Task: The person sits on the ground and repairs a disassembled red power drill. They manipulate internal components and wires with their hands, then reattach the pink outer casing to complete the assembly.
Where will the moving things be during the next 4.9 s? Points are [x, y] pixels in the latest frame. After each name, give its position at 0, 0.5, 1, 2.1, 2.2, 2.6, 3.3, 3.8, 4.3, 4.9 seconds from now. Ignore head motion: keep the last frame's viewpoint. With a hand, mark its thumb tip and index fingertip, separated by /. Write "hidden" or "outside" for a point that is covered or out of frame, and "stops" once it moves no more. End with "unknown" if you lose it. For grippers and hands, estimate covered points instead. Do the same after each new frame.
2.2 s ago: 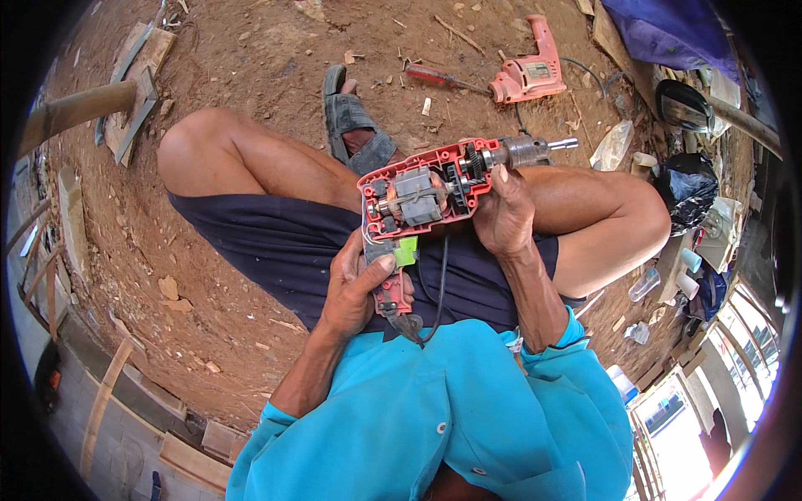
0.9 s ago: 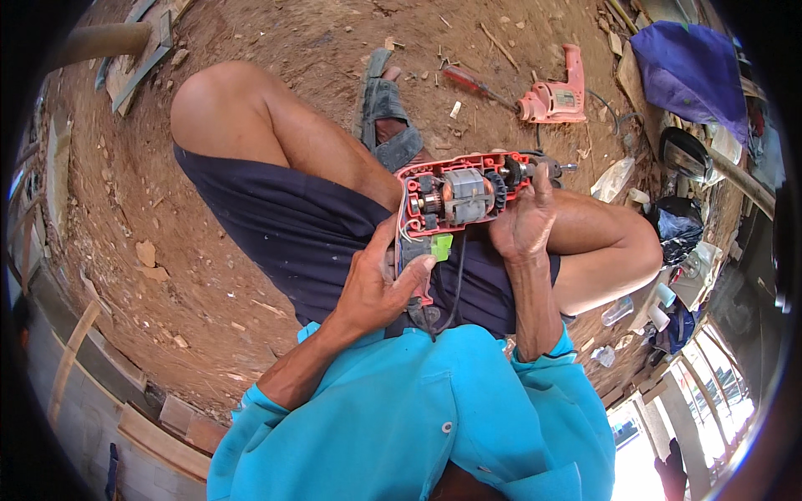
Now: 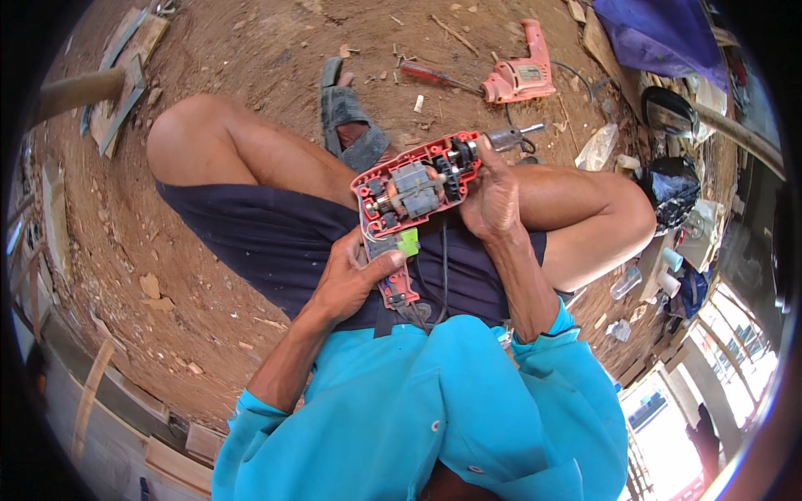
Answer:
red power drill body with motor and cord: [416, 190] [411, 192] [390, 201] [394, 196] [395, 196] [395, 196] [377, 210] [390, 195] [369, 187] [364, 194]
pink drill casing half: [523, 76] [523, 76] [523, 76] [521, 84] [532, 76] [542, 136] [421, 219] [437, 213] [406, 201] [402, 197]
left hand: [402, 255]/[400, 228] [399, 258]/[391, 204] [389, 268]/[376, 221] [396, 260]/[381, 214] [396, 259]/[381, 214] [397, 259]/[382, 209] [396, 258]/[385, 205] [388, 255]/[385, 208] [382, 260]/[382, 207] [384, 261]/[381, 203]
right hand: [485, 136]/[451, 141] [467, 140]/[437, 145] [431, 146]/[408, 162] [543, 101]/[521, 58] [558, 97]/[538, 52] [537, 194]/[563, 119] [422, 286]/[443, 201] [429, 295]/[461, 222] [380, 275]/[418, 213] [381, 258]/[418, 199]

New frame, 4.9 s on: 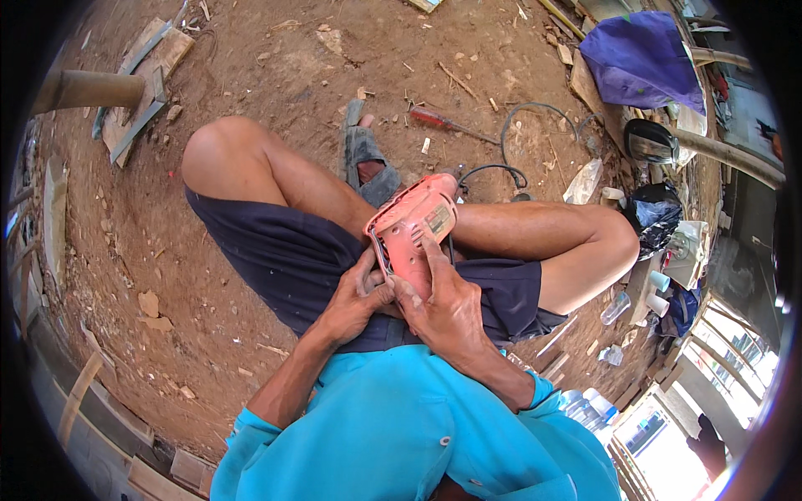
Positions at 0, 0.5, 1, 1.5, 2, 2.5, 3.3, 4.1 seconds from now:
red power drill body with motor and cord: [380, 225] [379, 226] [399, 216] [399, 218] [380, 229] [407, 235] [380, 242] [378, 243]
pink drill casing half: [416, 228] [415, 227] [421, 220] [414, 223] [395, 239] [424, 249] [397, 253] [388, 253]
left hand: [399, 286]/[392, 235] [393, 293]/[388, 237] [408, 240]/[402, 231] [390, 240]/[387, 226] [347, 269]/[358, 235] [386, 269]/[382, 224] [392, 247]/[397, 216] [399, 267]/[395, 221]
right hand: [396, 283]/[429, 230] [390, 287]/[421, 238] [390, 298]/[409, 249] [440, 218]/[418, 220] [391, 214]/[430, 187] [422, 229]/[446, 191] [449, 343]/[447, 305] [452, 330]/[451, 298]

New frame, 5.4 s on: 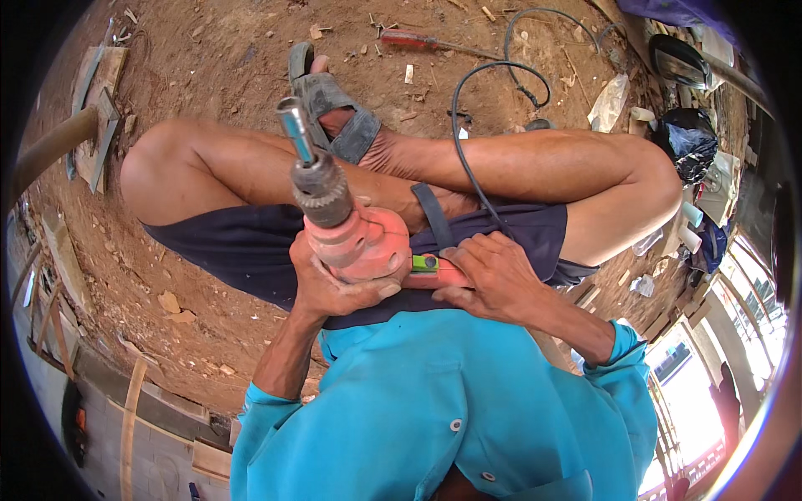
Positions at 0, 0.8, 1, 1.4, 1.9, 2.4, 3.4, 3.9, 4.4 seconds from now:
red power drill body with motor and cord: [356, 238] [330, 254] [337, 221] [356, 180] [366, 190] [383, 179] [393, 148] [373, 173] [381, 200]
pink drill casing half: [368, 253] [343, 272] [356, 231] [370, 196] [377, 194] [406, 174] [410, 118] [393, 154] [404, 194]
left hand: [390, 286]/[358, 212] [364, 265]/[325, 221] [352, 235]/[319, 208] [383, 164]/[362, 141] [355, 141]/[370, 119] [371, 111]/[399, 109] [345, 48]/[400, 63] [338, 80]/[382, 88] [348, 121]/[415, 123]
right hand: [440, 300]/[445, 256] [419, 272]/[427, 231] [405, 266]/[422, 225] [408, 265]/[431, 224] [421, 282]/[435, 234] [414, 238]/[443, 165] [487, 221]/[480, 135] [460, 248]/[452, 184] [416, 263]/[406, 146]

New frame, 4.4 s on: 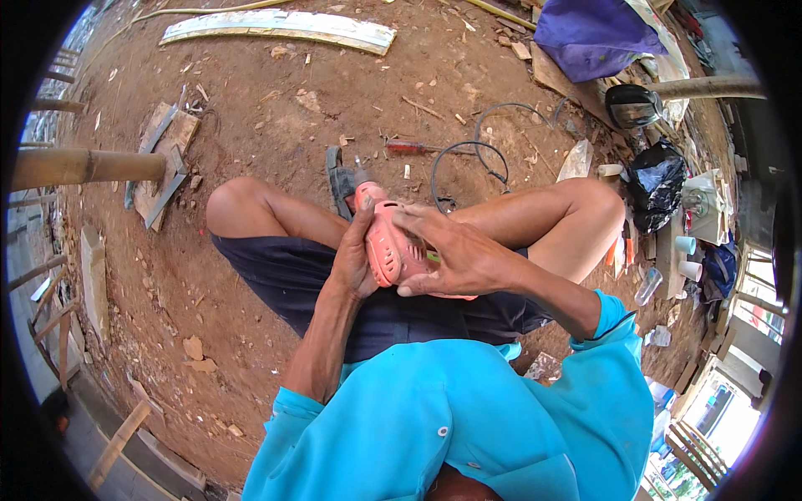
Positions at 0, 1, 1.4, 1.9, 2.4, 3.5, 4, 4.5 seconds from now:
red power drill body with motor and cord: [382, 248] [320, 196] [323, 186] [323, 185] [328, 186] [292, 194] [314, 189] [316, 174]
pink drill casing half: [397, 244] [329, 183] [333, 174] [333, 173] [337, 173] [304, 188] [322, 177] [325, 162]
red-handled screwdriver: [424, 149] [407, 143] [423, 126] stops
long metal file: hidden hidden hidden hidden hidden hidden [631, 220] [468, 211]
left hand: [361, 197]/[404, 201] [285, 158]/[307, 153] [288, 152]/[310, 144] [292, 153]/[315, 149] [295, 155]/[321, 151] [264, 172]/[279, 149] [279, 159]/[290, 153] [267, 165]/[298, 146]
right hand: [406, 290]/[397, 212] [399, 155]/[395, 143] [408, 217]/[400, 191] [403, 216]/[396, 193] [404, 211]/[392, 184] [547, 267]/[552, 270] [633, 257]/[642, 257] [518, 275]/[516, 266]

